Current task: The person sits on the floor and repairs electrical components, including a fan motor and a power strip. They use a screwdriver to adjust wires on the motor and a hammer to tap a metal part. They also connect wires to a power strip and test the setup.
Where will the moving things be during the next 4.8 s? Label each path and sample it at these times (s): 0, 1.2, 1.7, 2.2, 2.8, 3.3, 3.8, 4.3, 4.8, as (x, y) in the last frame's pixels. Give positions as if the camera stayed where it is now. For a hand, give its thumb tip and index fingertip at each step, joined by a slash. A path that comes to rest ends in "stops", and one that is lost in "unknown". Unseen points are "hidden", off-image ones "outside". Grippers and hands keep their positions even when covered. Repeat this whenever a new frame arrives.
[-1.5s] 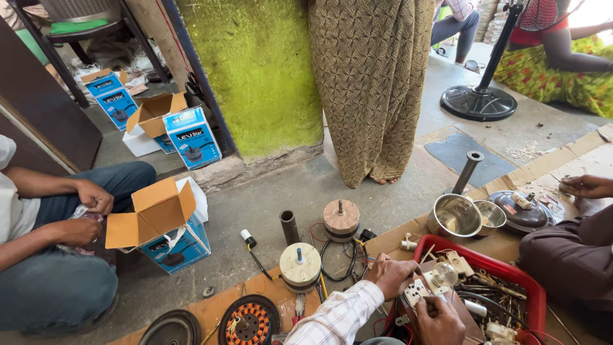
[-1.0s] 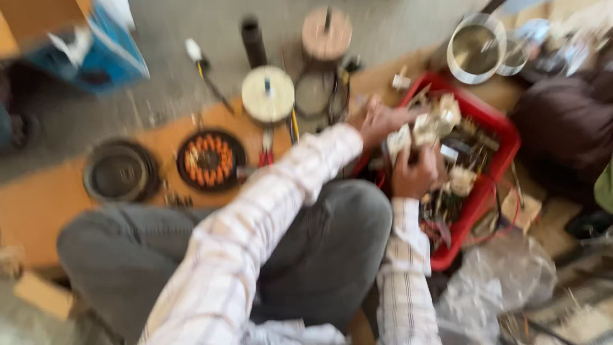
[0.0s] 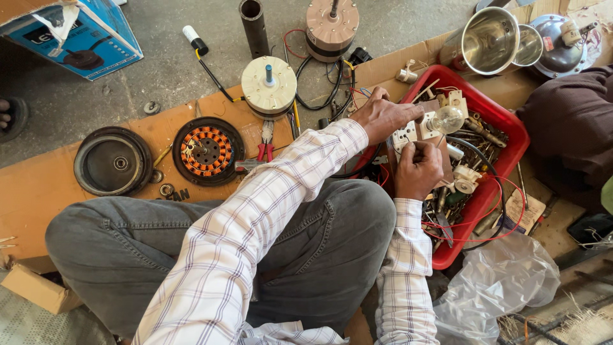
cream-topped fan motor: (268, 86) (268, 86) (253, 69) (224, 58) (163, 42) hidden hidden hidden hidden
metal hammer: (248, 166) (248, 166) (248, 166) (248, 166) (248, 166) (248, 166) (221, 198) (234, 191) (232, 196)
wooden socket board with bulb: (421, 134) (382, 118) stops
left hand: (404, 116)/(421, 114) (230, 172)/(223, 157) (135, 148)/(127, 145) (113, 147)/(112, 148) (113, 151)/(115, 152) (91, 141)/(97, 142) (186, 146)/(172, 127) (187, 138)/(185, 128) (201, 142)/(195, 135)
right hand: (412, 143)/(414, 147) (271, 111)/(273, 103) (237, 57)/(243, 51) (190, 29)/(196, 34) (131, 8)/(136, 1) (240, 36)/(233, 17) (219, 171)/(244, 145) (241, 156)/(244, 158) (233, 166)/(238, 165)

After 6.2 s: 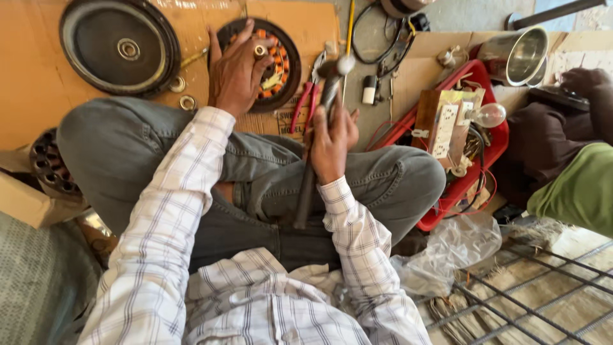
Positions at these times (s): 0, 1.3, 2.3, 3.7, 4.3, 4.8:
metal hammer: (319, 136) (318, 144) (303, 139) (317, 151) stops
copper-wound stator: (261, 67) (253, 56) (226, 41) (252, 43) (283, 99) (292, 96)
left hand: (271, 59)/(269, 48) (234, 47)/(245, 41) (153, 11)/(196, 33) (207, 30)/(255, 44) (226, 60)/(260, 61) (254, 41)/(272, 49)
right hand: (322, 109)/(335, 89) (315, 119)/(332, 102) (285, 136)/(293, 106) (284, 62)/(290, 54) (274, 123)/(304, 74) (265, 106)/(299, 68)

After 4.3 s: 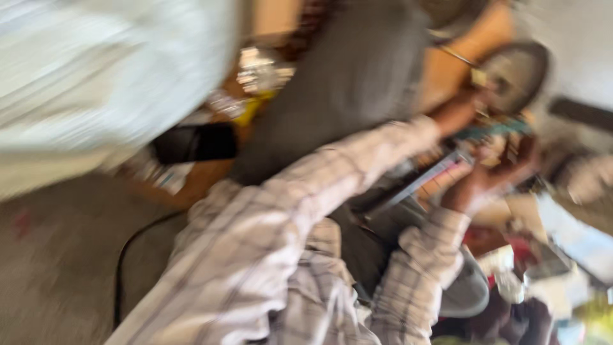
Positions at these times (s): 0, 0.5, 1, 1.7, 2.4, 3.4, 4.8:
copper-wound stator: (493, 134) (480, 134) (486, 124) stops
green-handled screwdriver: (454, 55) hidden hidden (459, 47) (599, 147) (447, 59) (435, 53)
thin yellow screwdriver: (525, 143) (525, 143) (525, 143) (525, 143) (520, 160) (527, 181) (499, 177)
right hand: (467, 143)/(529, 132) (469, 124)/(529, 125) (466, 109)/(510, 120) (557, 176)/(570, 164) (539, 162)/(531, 152) (526, 178)/(525, 170) (502, 167)/(501, 163)

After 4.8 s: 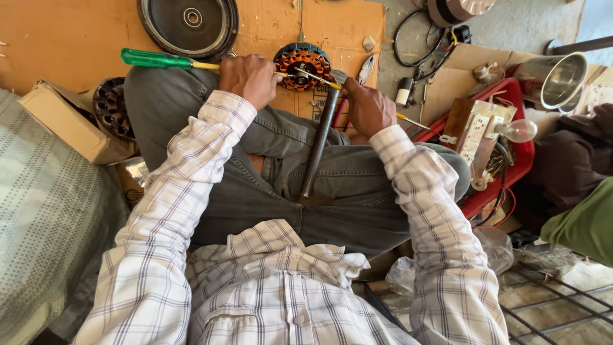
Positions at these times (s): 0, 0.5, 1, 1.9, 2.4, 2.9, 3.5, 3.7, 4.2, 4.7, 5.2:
copper-wound stator: (302, 67) (302, 67) (302, 67) (302, 67) (302, 67) (302, 67) (297, 62) (299, 62) (303, 45) (317, 51) (317, 51)
green-handled screwdriver: (199, 64) (196, 78) (193, 77) (200, 41) (204, 53) (193, 39) (201, 33) (204, 31) (211, 59) (191, 46) (196, 43)
thin yellow screwdriver: (362, 99) (355, 100) (363, 104) (360, 102) (359, 98) (376, 99) (371, 62) (358, 37) (332, 17) (378, 62) (371, 69)
left hand: (275, 75)/(259, 85) (271, 85)/(261, 91) (269, 81)/(259, 86) (278, 63)/(265, 66) (280, 65)/(265, 71) (268, 69)/(259, 66) (274, 70)/(275, 40) (275, 67)/(274, 45) (275, 59)/(273, 36) (265, 53)/(268, 47) (271, 55)/(265, 47)
right hand: (349, 93)/(347, 90) (344, 96)/(342, 95) (345, 93)/(348, 93) (337, 86)/(345, 93) (337, 85)/(344, 89) (360, 98)/(362, 96) (374, 96)/(366, 89) (342, 80)/(346, 54) (319, 47)/(327, 27) (388, 68)/(384, 60) (362, 63)/(362, 62)

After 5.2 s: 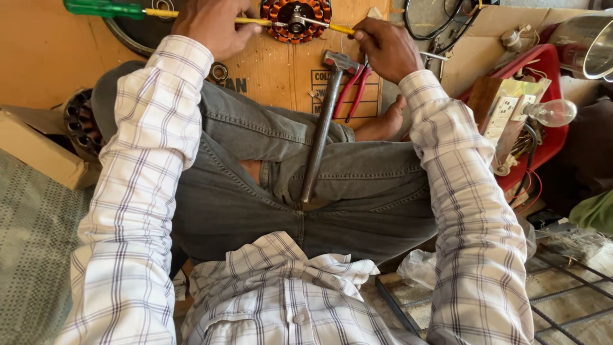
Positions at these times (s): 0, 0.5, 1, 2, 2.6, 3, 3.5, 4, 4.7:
green-handled screwdriver: (168, 13) (169, 7) (187, 45) (255, 7) outside (184, 3) outside (193, 25) (179, 9)
thin yellow screwdriver: (369, 36) (363, 41) (346, 54) (360, 37) (363, 47) (365, 45) (356, 46) (363, 49) (373, 49)
left hand: (255, 26)/(248, 18) (267, 19)/(263, 16) (266, 23)/(258, 25) (264, 8)/(260, 1) (278, 8)/(262, 7) (283, 5)/(266, 7) (283, 14)/(263, 15) (280, 17)/(262, 24) (275, 19)/(266, 17)
right hand: (359, 32)/(359, 31) (348, 31)/(354, 42) (334, 42)/(343, 52) (343, 27)/(353, 40) (346, 33)/(354, 44) (345, 29)/(353, 40) (343, 39)/(348, 43) (340, 32)/(347, 42) (354, 35)/(358, 38)

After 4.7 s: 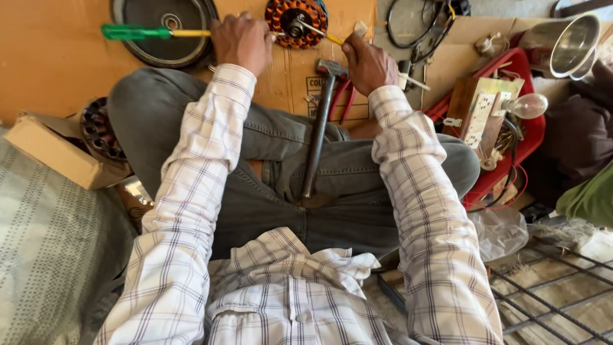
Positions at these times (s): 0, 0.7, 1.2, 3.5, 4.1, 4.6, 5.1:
copper-wound stator: (296, 21) (296, 21) (296, 21) (308, 29) (311, 26) (314, 25) (319, 13)
green-handled screwdriver: (188, 33) (196, 14) (278, 73) stops
thin yellow screwdriver: (364, 56) (360, 53) (365, 55) (379, 61) stops
left hand: (272, 35)/(263, 34) (272, 32)/(269, 23) (268, 68)/(257, 51) (303, 27)/(298, 29) (310, 30)/(299, 25) unknown
right hand: (346, 44)/(349, 47) (341, 43)/(348, 49) (375, 64)/(373, 58) (298, 36)/(313, 33) (300, 36)/(317, 37) (301, 41)/(317, 32) (308, 43)/(324, 48)

